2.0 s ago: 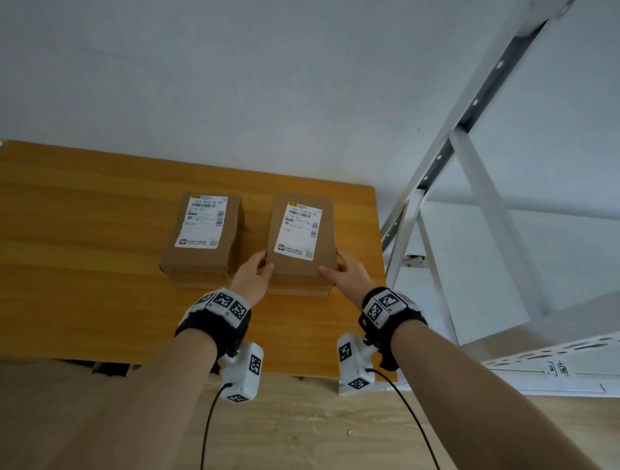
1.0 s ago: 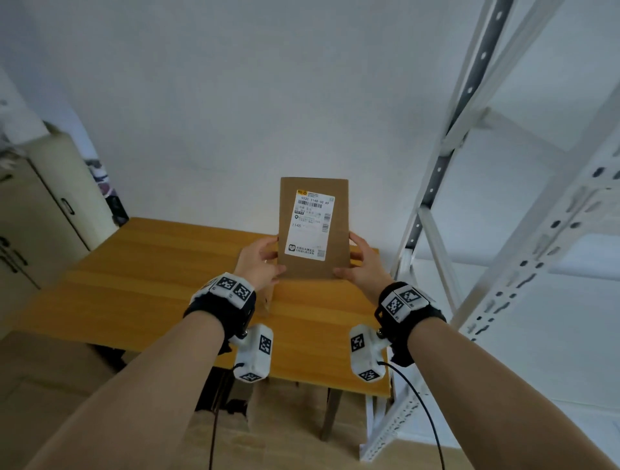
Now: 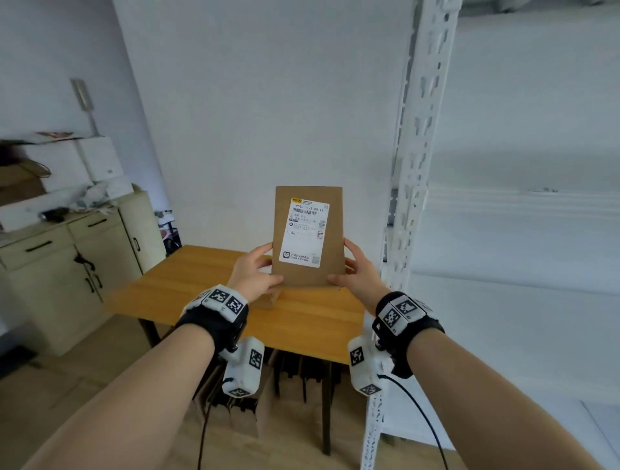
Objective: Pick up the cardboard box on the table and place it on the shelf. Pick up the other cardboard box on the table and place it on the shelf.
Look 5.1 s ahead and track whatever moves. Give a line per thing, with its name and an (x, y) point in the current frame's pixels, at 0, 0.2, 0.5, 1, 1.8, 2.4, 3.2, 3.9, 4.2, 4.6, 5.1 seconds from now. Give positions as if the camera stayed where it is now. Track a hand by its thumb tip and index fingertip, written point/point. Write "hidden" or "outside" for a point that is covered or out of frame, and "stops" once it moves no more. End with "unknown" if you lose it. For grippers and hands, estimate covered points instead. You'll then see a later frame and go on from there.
larger cardboard box with shipping label: (308, 236) (337, 256) (425, 269) (594, 207) (570, 118) (525, 148) (522, 153) stops
left hand: (283, 282)/(275, 242) (317, 314)/(296, 259) (406, 345)/(375, 274) (583, 258)/(532, 199) (556, 100)/(533, 105) (508, 123)/(503, 129) (505, 175)/(494, 164) (423, 324)/(417, 308) (362, 329)/(355, 312) (284, 299)/(286, 294) (242, 270)/(243, 269)
right hand: (325, 281)/(339, 240) (362, 305)/(374, 256) (472, 333)/(477, 268) outside outside/(619, 98) (573, 125)/(561, 131) (592, 169)/(583, 164) (513, 329)/(499, 313) (436, 327)/(425, 309) (334, 300)/(331, 291) (280, 276)/(281, 274)

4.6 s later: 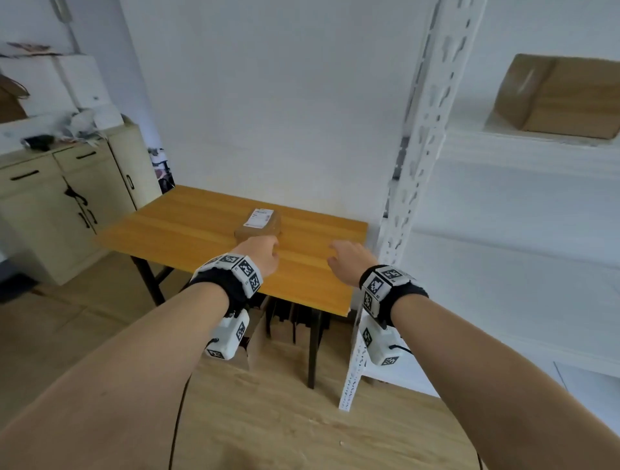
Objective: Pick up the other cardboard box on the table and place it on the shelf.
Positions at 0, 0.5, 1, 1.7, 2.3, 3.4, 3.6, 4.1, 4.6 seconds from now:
smaller cardboard box with shipping label: (259, 225) (259, 225) (259, 225) (260, 222) (275, 188) (309, 200) (347, 233) (492, 307) (543, 281)
left hand: (278, 250)/(280, 244) (236, 216)/(237, 215) (238, 223)/(235, 222) (244, 221)/(243, 223) (254, 202)/(254, 192) (283, 230)/(276, 207) (318, 270)/(308, 240) (462, 361)/(440, 313) (519, 314)/(496, 282)
right hand: (331, 255)/(329, 244) (276, 225)/(277, 223) (263, 224)/(272, 223) (264, 230)/(277, 220) (279, 209)/(293, 191) (324, 241)/(339, 203) (368, 287)/(382, 237) (531, 396)/(538, 328) (572, 338)/(570, 300)

